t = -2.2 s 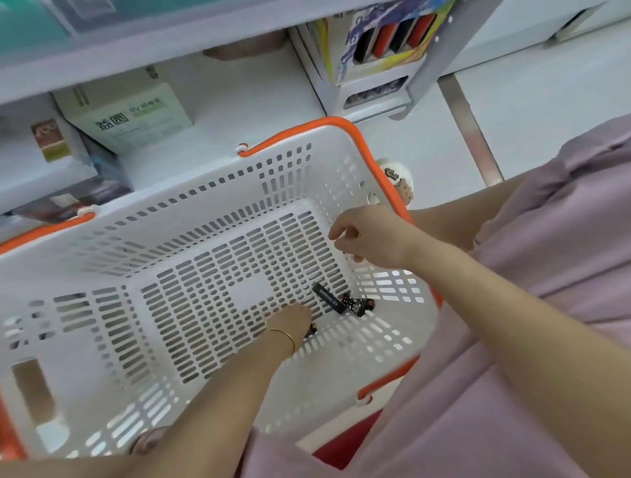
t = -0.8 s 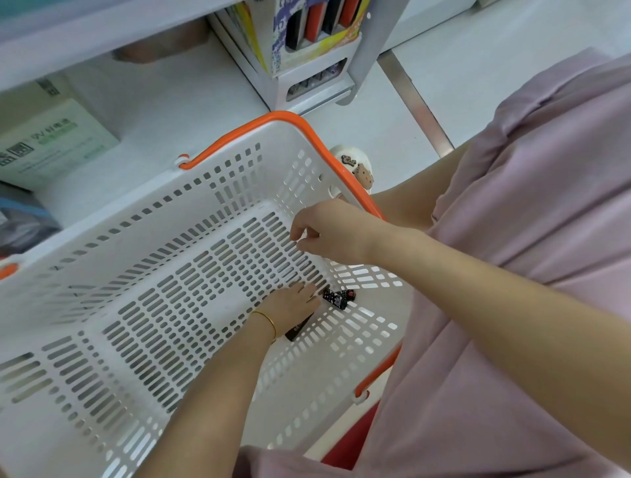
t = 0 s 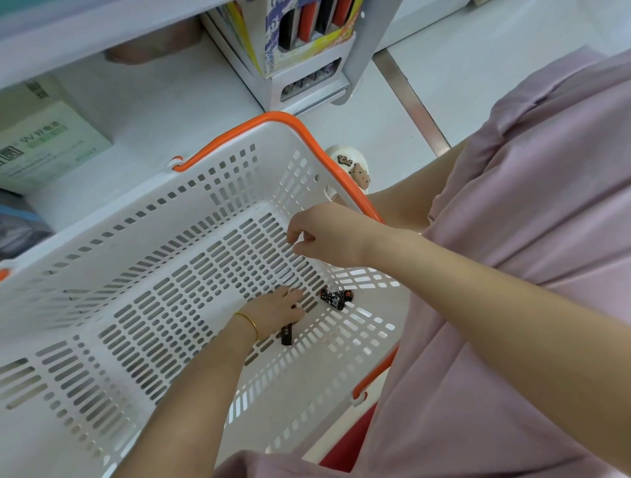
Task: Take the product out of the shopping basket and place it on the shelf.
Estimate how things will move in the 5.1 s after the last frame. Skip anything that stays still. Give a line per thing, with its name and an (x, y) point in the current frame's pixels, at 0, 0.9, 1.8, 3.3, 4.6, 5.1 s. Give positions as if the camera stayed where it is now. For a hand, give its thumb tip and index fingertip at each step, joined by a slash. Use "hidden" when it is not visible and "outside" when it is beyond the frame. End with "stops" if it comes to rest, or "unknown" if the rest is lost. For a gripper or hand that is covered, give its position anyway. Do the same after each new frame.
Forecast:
black-and-white striped lighter: (341, 296) (342, 295) (273, 215) hidden hidden hidden
black-and-white diamond-patterned lighter: (332, 300) (337, 302) (262, 218) hidden hidden hidden
slim black lighter: (287, 332) hidden (226, 262) hidden hidden hidden
yellow-and-black lighter: hidden hidden (258, 249) outside hidden hidden
left hand: (277, 310)/(297, 306) (329, 300)/(338, 285) (269, 209)/(280, 196) unknown
right hand: (292, 240)/(287, 236) (287, 240)/(282, 238) (279, 146)/(260, 146) unknown

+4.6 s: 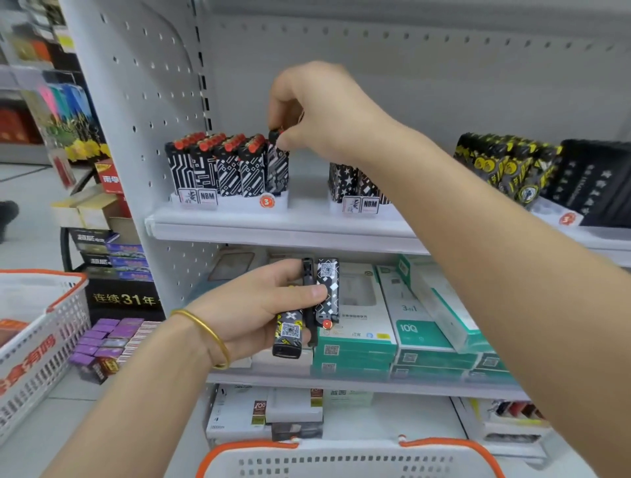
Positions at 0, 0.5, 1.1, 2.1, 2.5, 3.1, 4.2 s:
black-and-white diamond-patterned lighter: (327, 292) (328, 300) (326, 301) (273, 164) (272, 173) (281, 173) hidden
slim black lighter: (309, 286) (309, 292) (311, 314) (306, 309) (307, 311) (377, 367) outside
yellow-and-black lighter: (289, 330) (290, 338) (281, 332) (287, 331) (288, 333) (318, 409) (602, 333)
left hand: (331, 297)/(342, 284) (329, 305)/(342, 286) (323, 293)/(336, 303) (318, 294)/(336, 295) (321, 297)/(338, 295) (399, 355)/(418, 315) outside
right hand: (279, 139)/(271, 127) (315, 154)/(282, 153) (333, 304)/(323, 286) (282, 149)/(277, 126) (268, 147)/(277, 142) (376, 289)/(356, 288) outside

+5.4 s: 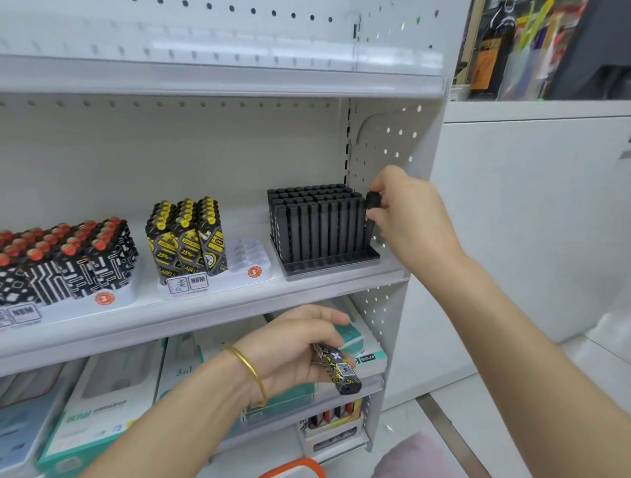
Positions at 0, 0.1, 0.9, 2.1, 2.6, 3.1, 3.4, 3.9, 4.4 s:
yellow-and-black lighter: (337, 368) (337, 367) (335, 363) (235, 220) (224, 235) (226, 236) (225, 242) (227, 236) (229, 230)
left hand: (343, 343)/(357, 322) (343, 344)/(357, 323) (333, 367)/(349, 323) (184, 246)/(193, 229) (198, 258)/(200, 216) (197, 259)/(198, 217) (201, 259)/(200, 218) (232, 257)/(237, 229) (286, 273)/(293, 273)
right hand: (379, 203)/(380, 191) (378, 201)/(377, 189) (416, 211)/(384, 180) (249, 211)/(232, 183) (235, 216)/(219, 201) (237, 217)/(221, 204) (232, 225)/(218, 213) (315, 203)/(290, 193) (358, 254)/(341, 258)

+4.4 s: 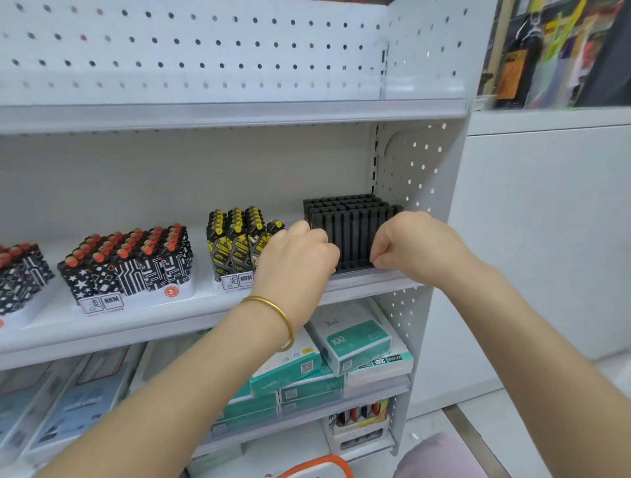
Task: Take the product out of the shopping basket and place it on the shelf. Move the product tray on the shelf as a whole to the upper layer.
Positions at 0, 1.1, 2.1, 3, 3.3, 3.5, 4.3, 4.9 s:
black tray of black lighters: (350, 231) (353, 231) (349, 225) (344, 224) (350, 219) (359, 219) outside outside
left hand: (322, 273)/(328, 273) (326, 254)/(331, 262) (327, 234)/(327, 240) (326, 250)/(331, 242) (330, 251)/(334, 240) (337, 257)/(342, 249) (270, 80)/(273, 40) (284, 46)/(278, 21)
right hand: (387, 257)/(372, 261) (388, 254)/(383, 259) (345, 265)/(367, 175) (357, 256)/(355, 183) (365, 253)/(363, 177) (377, 258)/(374, 170) (356, 119)/outside (320, 68)/outside

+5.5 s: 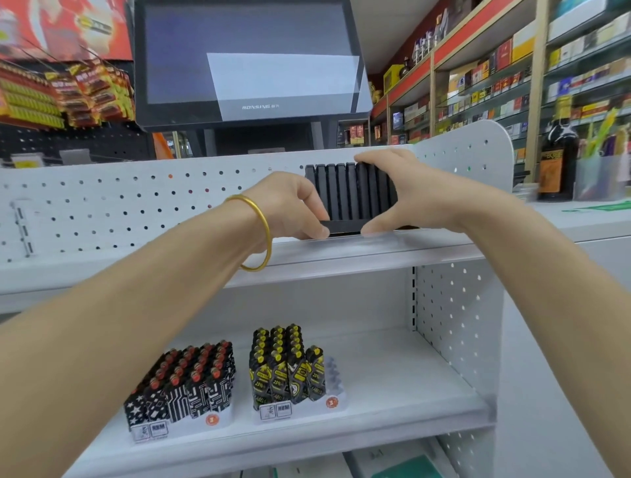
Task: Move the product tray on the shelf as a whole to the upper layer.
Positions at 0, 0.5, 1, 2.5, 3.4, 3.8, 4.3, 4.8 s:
black tray of black lighters: (357, 199) (361, 207) (368, 206) (346, 208) stops
tray of yellow-and-black lighters: (290, 374) (290, 374) (290, 374) (291, 362) (196, 194) (239, 215) (242, 216) (199, 220)
left hand: (327, 235)/(325, 222) (318, 239)/(308, 218) (323, 233)/(317, 216) (267, 402)/(239, 347) (170, 228)/(153, 181) (214, 246)/(195, 209) (217, 236)/(194, 197) (140, 430)/(123, 382)
right hand: (361, 231)/(354, 154) (367, 210)/(376, 138) (370, 216)/(386, 156) (266, 375)/(267, 307) (146, 184)/(166, 145) (207, 220)/(213, 185) (214, 216)/(219, 168) (159, 400)/(168, 355)

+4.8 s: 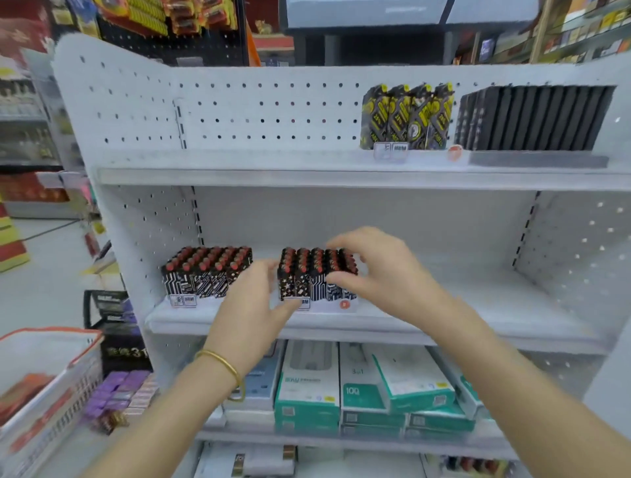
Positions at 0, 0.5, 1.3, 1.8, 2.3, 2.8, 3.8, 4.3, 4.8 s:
tray of red-topped star-patterned lighters: (315, 279) (315, 280) (242, 134) (274, 114) (288, 132) (293, 131) (293, 131) (293, 131) hidden
tray of red-topped striped lighters: (205, 275) (205, 275) (205, 275) (205, 275) (205, 275) (205, 275) (210, 276) (215, 263) (121, 121)
left hand: (301, 298)/(282, 262) (300, 296)/(286, 272) (216, 158)/(204, 115) (258, 135)/(229, 112) (274, 149)/(247, 132) (238, 118)/(215, 75) (199, 295)/(168, 243) (206, 287)/(174, 222) (123, 158)/(23, 19)
right hand: (324, 277)/(323, 246) (296, 285)/(290, 255) (193, 108)/(215, 66) (241, 101)/(254, 89) (261, 128)/(268, 103) (262, 119)/(265, 74) (197, 287)/(198, 249) (207, 271)/(210, 229) (90, 104)/(112, 59)

